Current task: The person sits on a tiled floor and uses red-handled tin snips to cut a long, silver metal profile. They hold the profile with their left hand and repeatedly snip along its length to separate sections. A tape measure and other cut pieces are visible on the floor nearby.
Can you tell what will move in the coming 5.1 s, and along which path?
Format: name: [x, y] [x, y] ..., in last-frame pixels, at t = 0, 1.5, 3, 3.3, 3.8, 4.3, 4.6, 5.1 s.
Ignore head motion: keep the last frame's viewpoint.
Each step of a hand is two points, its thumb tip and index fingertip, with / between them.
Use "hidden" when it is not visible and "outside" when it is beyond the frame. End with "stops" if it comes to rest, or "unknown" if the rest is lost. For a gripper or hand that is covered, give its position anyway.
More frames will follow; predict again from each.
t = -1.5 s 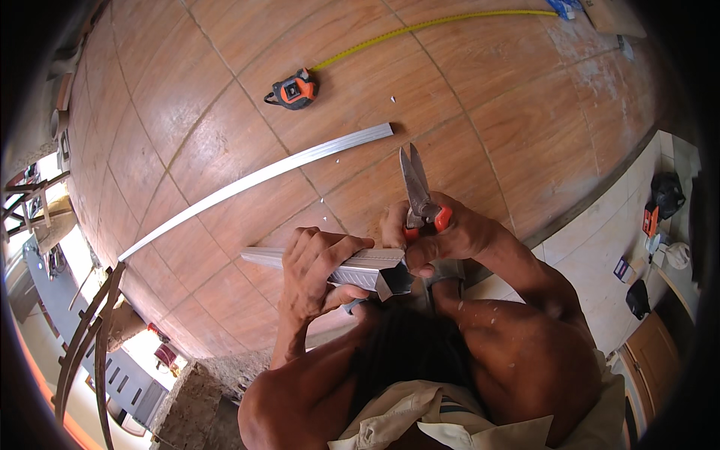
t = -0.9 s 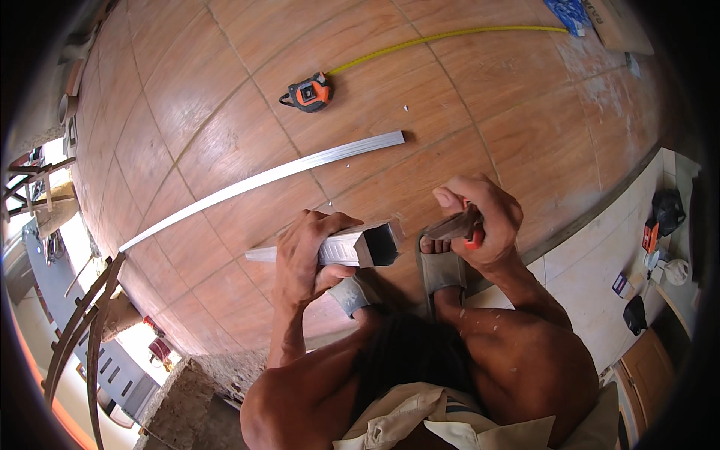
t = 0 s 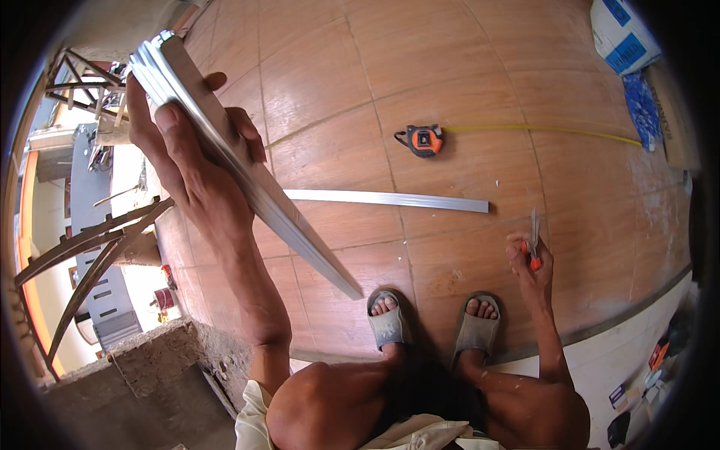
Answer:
red-handled tin snips: [533, 245] [489, 258] [461, 298] stops
shorter silver metal profile: [248, 174] [386, 194] [399, 199] [400, 201] stops
left hand: [159, 108]/[148, 73] [391, 205]/[408, 199] [377, 189]/[405, 174] [372, 189]/[403, 179] [373, 190]/[407, 173] [369, 192]/[403, 171] [367, 193]/[401, 170] [370, 192]/[396, 171]
right hand: [511, 247]/[512, 243] [471, 272]/[477, 253] [458, 314]/[457, 312] stops

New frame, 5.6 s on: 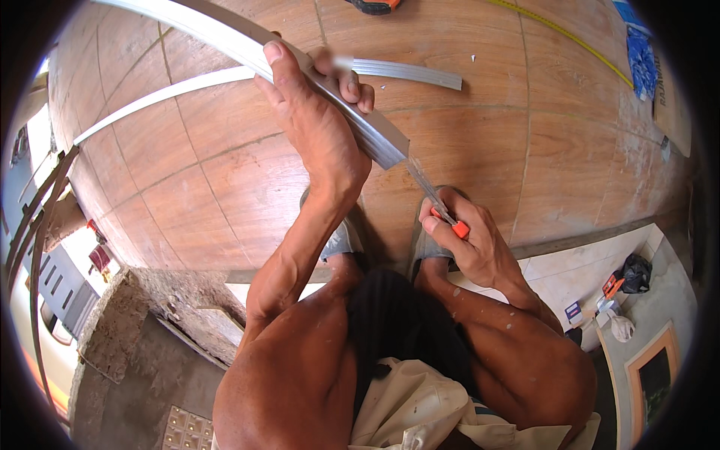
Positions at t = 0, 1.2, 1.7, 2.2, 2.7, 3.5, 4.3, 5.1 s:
red-handled tin snips: [438, 202] [437, 191] [436, 191] [436, 192] [436, 191] [435, 189] [440, 193] [456, 197]
shorter silver metal profile: [253, 47] [236, 74] [238, 73] [238, 71] [235, 71] [234, 74] [221, 85] [258, 53]
left hand: [265, 49]/[295, 58] [279, 56]/[281, 72] [285, 54]/[283, 71] [282, 56]/[284, 72] [275, 58]/[282, 72] [275, 58]/[280, 72] [270, 66]/[280, 76] [316, 64]/[317, 74]
right hand: [431, 218]/[433, 222] [429, 205]/[434, 210] [428, 204]/[434, 209] [426, 206]/[431, 208] [427, 203]/[433, 209] [428, 203]/[434, 207] [430, 200]/[444, 209] [453, 177]/[463, 155]

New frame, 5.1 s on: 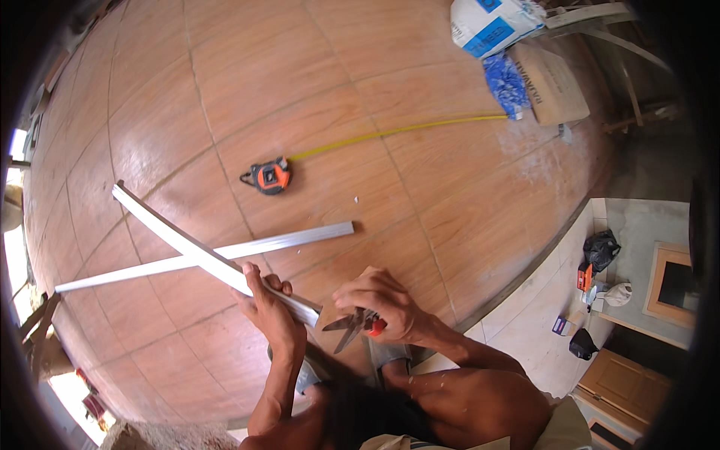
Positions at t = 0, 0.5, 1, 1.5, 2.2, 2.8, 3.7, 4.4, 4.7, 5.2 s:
red-handled tin snips: [358, 323] [347, 333] [347, 320] [334, 264] outside [526, 70] outside [348, 16] [341, 19] [256, 72]
shorter silver metal profile: [208, 259] [228, 240] [239, 212] [222, 202] [189, 225] [76, 112] outside outside [446, 202] [433, 250]
left hand: [245, 263]/[249, 265] [278, 260]/[273, 263] [291, 257]/[281, 256] [279, 232]/[258, 229] [235, 331]/[214, 307] unknown
right hand: [356, 309]/[348, 297] [347, 325]/[335, 314] [348, 319]/[332, 305] [319, 288]/[322, 280] outside [517, 84]/[518, 73] outside [365, 12]/[356, 18] [350, 22]/[343, 25] [263, 76]/[249, 75]

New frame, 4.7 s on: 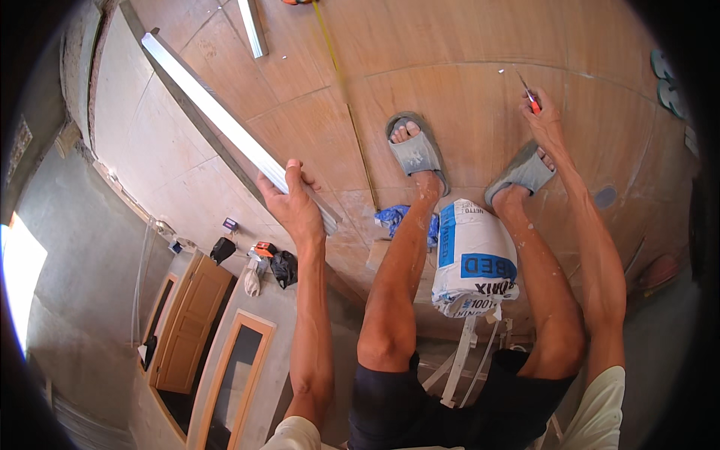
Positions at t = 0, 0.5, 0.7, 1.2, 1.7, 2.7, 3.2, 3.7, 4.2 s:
red-handled tin snips: [530, 96] outside outside outside outside outside outside outside outside
shorter silver metal profile: [236, 137] [264, 117] stops
long silver metal profile: [248, 17] [248, 17] [248, 17] [248, 17] [248, 17] outside [159, 26] stops
left hand: [292, 164]/[281, 162] [304, 134]/[286, 142] [268, 77]/[255, 80] [224, 11]/[212, 11] [219, 13]/[217, 12] [262, 33]/[250, 32] [214, 28]/[201, 22] [267, 43]/[252, 27] [292, 62]/[285, 56]
right hand: [519, 102]/[521, 93] outside outside outside stops

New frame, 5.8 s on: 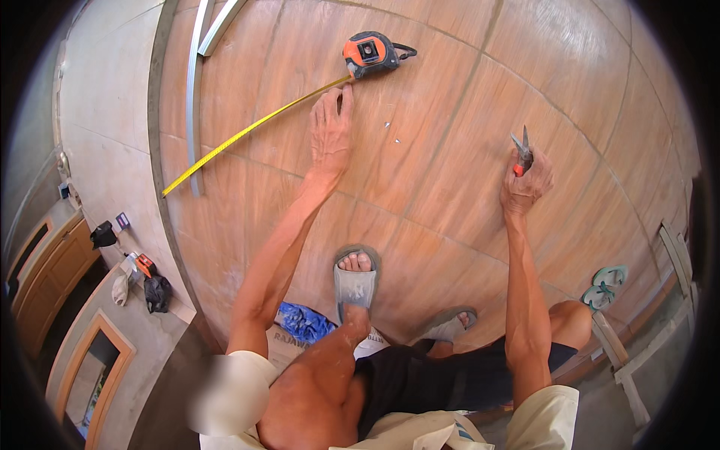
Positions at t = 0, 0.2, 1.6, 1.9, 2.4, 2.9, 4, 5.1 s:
red-handled tin snips: [523, 154] [525, 155] hidden [609, 306] outside outside outside outside
shorter silver metal profile: [192, 96] [192, 96] [166, 89] [51, 150] outside outside outside outside
left hand: [343, 122]/[349, 90] [404, 172]/[393, 135] [160, 70]/[167, 73] [115, 99]/[106, 106] unknown

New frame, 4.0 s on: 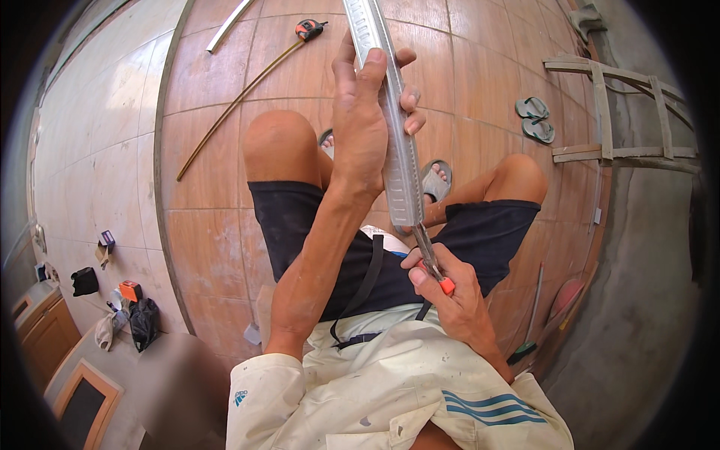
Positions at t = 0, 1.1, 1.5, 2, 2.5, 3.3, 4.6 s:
red-handled tin snips: [431, 261] [426, 258] [427, 257] [427, 255] [436, 243] [437, 238] [431, 246]
shorter silver metal profile: [388, 96] [388, 94] [394, 95] [374, 85] [346, 75] [340, 72] [371, 88]
left hand: [376, 52]/[366, 31] [365, 49]/[363, 28] [377, 49]/[379, 39] [365, 52]/[340, 33] [346, 56]/[291, 46] [344, 62]/[282, 52] [374, 55]/[345, 38]
right hand: [413, 272]/[412, 266] [411, 270]/[412, 281] [412, 266]/[416, 277] [413, 264]/[412, 265] [420, 250]/[416, 250] [423, 240]/[422, 245] [419, 261]/[418, 259]

